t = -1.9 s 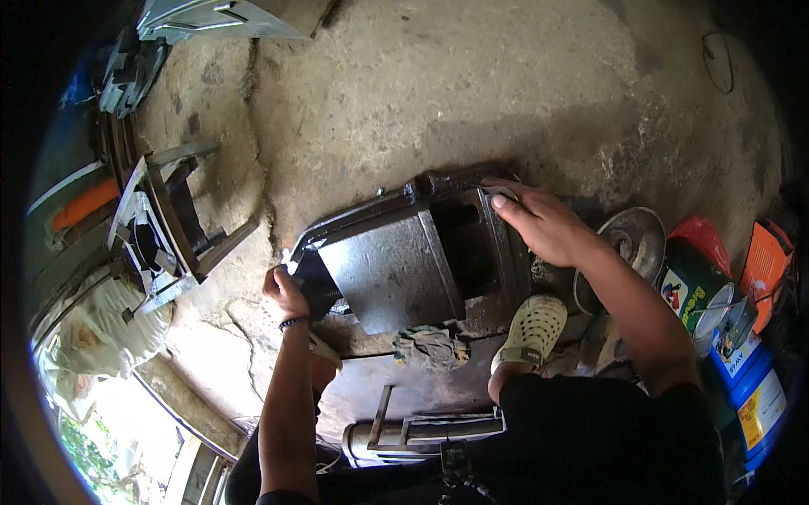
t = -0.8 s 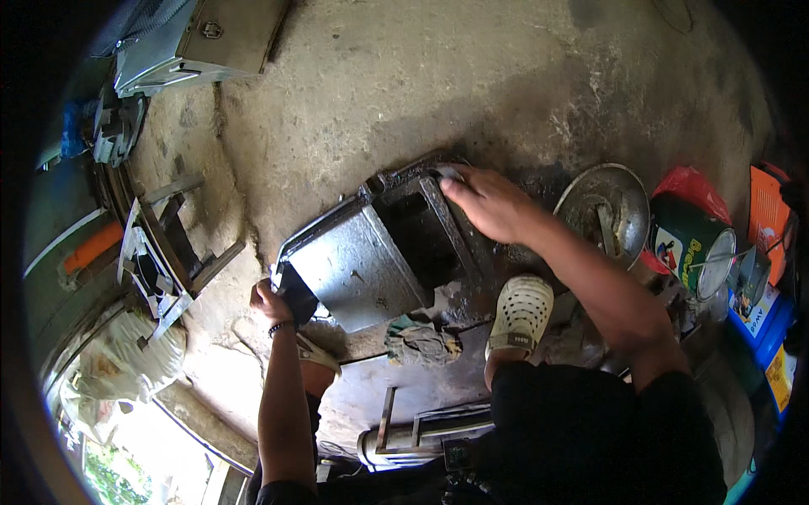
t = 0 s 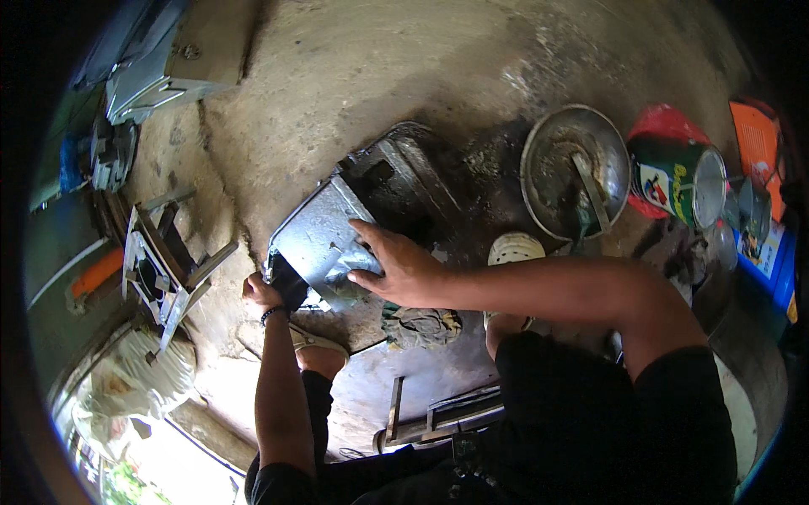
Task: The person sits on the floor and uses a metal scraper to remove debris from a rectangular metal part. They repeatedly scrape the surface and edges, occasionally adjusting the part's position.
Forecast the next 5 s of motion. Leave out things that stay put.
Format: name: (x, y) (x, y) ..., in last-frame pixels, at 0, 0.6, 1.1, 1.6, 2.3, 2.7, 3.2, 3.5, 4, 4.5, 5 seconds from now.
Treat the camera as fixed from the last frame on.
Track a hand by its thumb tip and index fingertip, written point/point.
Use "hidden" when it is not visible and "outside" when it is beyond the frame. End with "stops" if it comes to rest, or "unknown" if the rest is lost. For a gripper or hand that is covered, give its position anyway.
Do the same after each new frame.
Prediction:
flat metal scraper blade: (592, 192) (590, 186) (496, 169) (484, 180) (469, 168) (481, 173) (470, 163) (472, 156) (444, 127) (440, 127) (462, 141)
right hand: (346, 264)/(345, 221) (590, 209)/(605, 200) (515, 192)/(499, 152) (489, 190)/(475, 162) (478, 187)/(462, 154) (494, 192)/(478, 159) (490, 199)/(472, 160) (495, 185)/(469, 150) (484, 146)/(448, 117) (480, 147)/(446, 119) (503, 163)/(472, 134)

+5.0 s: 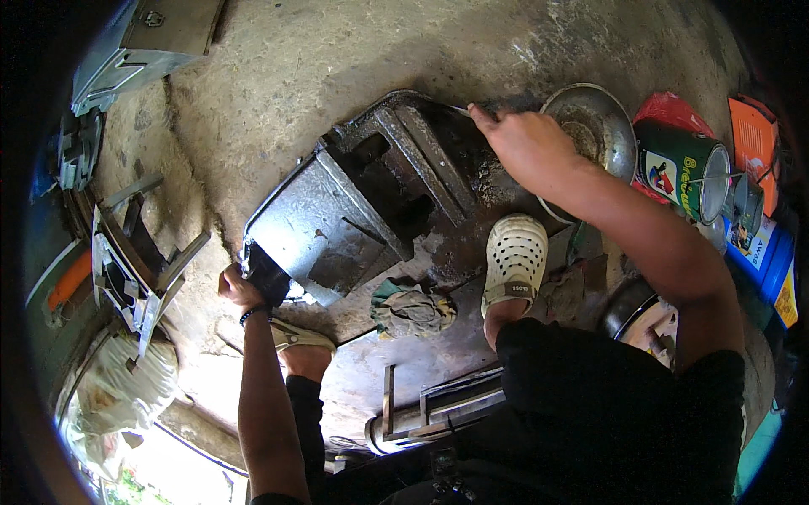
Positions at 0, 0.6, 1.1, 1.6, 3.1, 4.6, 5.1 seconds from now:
flat metal scraper blade: (465, 114) (474, 126) (458, 122) (487, 132) (492, 126) (479, 122) (480, 127)
right hand: (512, 141)/(477, 107) (514, 162)/(482, 124) (503, 155)/(468, 115) (507, 142)/(489, 123) (517, 138)/(493, 123) (508, 147)/(483, 114) (504, 126)/(482, 116)

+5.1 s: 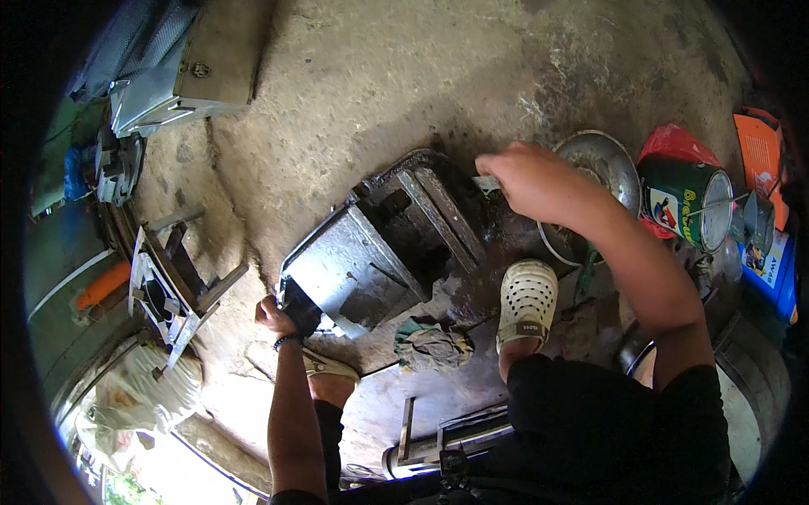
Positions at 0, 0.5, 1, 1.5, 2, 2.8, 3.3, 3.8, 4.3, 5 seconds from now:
flat metal scraper blade: (488, 183) (476, 173) (472, 137) (470, 177) (465, 166) (467, 155) (467, 159) (468, 164) (494, 152) (456, 144)
right hand: (508, 182)/(490, 173) (477, 174)/(465, 152) (458, 160)/(462, 153) (459, 171)/(453, 158) (451, 157)/(442, 147) (453, 165)/(443, 154) (446, 166)/(435, 156) (452, 169)/(439, 156) (469, 159)/(460, 146) (442, 155)/(438, 146)

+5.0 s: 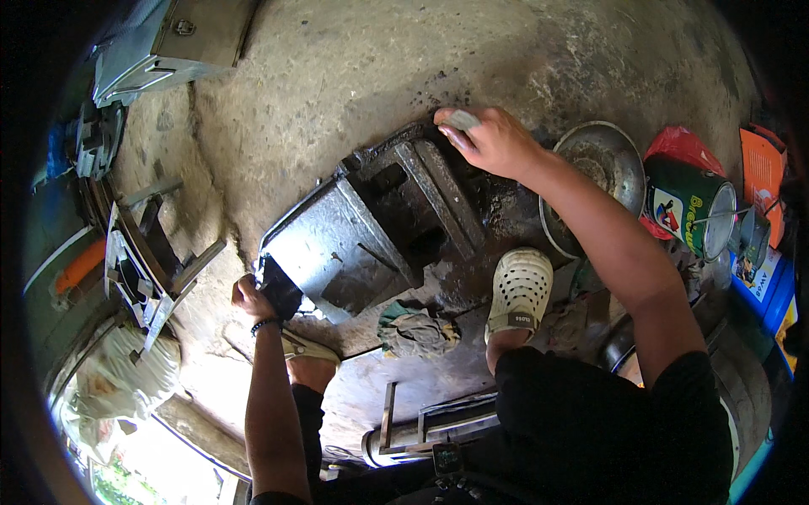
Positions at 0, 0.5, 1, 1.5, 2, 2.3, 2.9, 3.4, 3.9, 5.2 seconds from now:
flat metal scraper blade: (460, 120) (479, 100) (520, 100) (574, 149) (640, 183) (618, 149) (636, 157) (623, 137) (562, 156) (473, 113)
right hand: (445, 130)/(440, 120) (462, 110)/(454, 112) (507, 97)/(495, 95) (567, 155)/(558, 138) (619, 184)/(614, 167) (620, 149)/(617, 147) (643, 156)/(642, 151) (642, 139)/(627, 123) (574, 157)/(558, 137) (507, 101)/(473, 91)

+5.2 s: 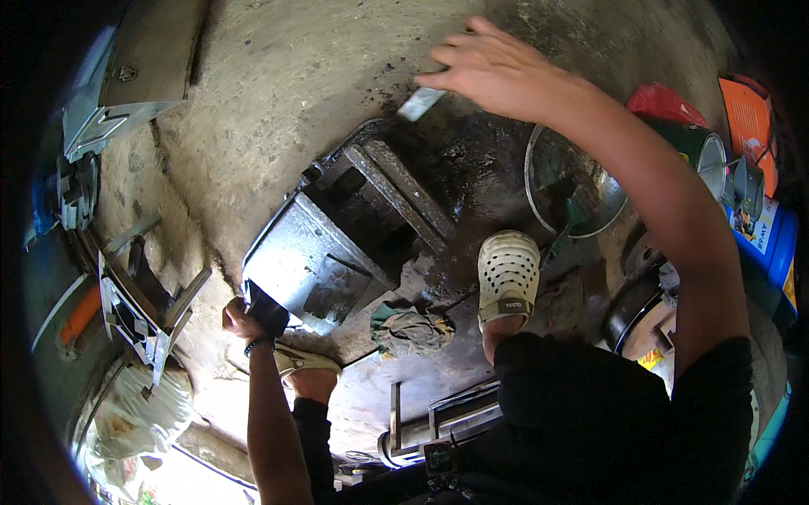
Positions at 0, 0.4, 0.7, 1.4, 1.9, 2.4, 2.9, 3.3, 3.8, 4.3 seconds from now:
flat metal scraper blade: (423, 101) (392, 108) (395, 109) (397, 99) (400, 113) (426, 122) (432, 113) (428, 125) (451, 134) (434, 130)
right hand: (457, 82)/(420, 78) (404, 90)/(413, 88) (410, 91)/(414, 91) (415, 81)/(393, 81) (406, 99)/(405, 98) (444, 116)/(445, 114) (457, 107)/(445, 102) (445, 122)/(447, 115) (489, 137)/(462, 121) (468, 140)/(445, 125)

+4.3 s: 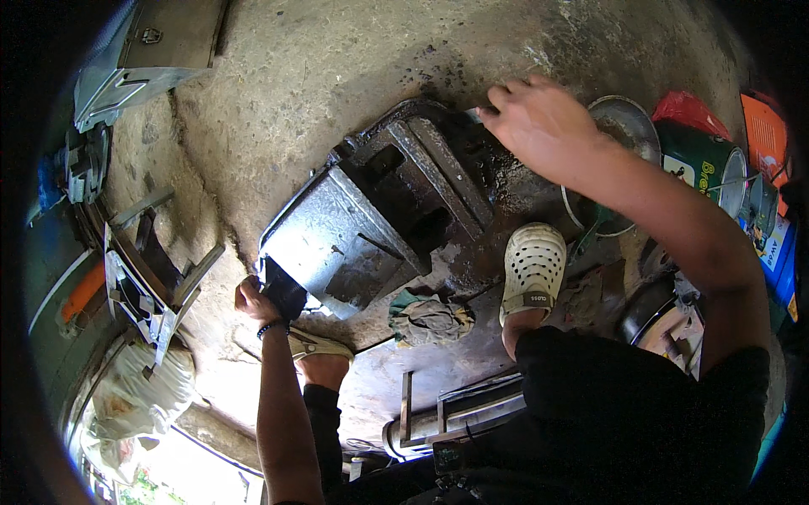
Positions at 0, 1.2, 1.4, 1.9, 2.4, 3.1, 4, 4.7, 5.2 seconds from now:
flat metal scraper blade: (477, 115) (499, 152) (489, 139) (494, 155) (490, 139) (497, 153) (494, 161) (529, 184) (466, 68)
right hand: (511, 128)/(487, 111) (530, 169)/(501, 145) (523, 163)/(497, 139) (524, 172)/(499, 155) (520, 165)/(501, 144) (529, 176)/(507, 155) (536, 179)/(506, 162) (556, 201)/(538, 169) (509, 58)/(485, 49)

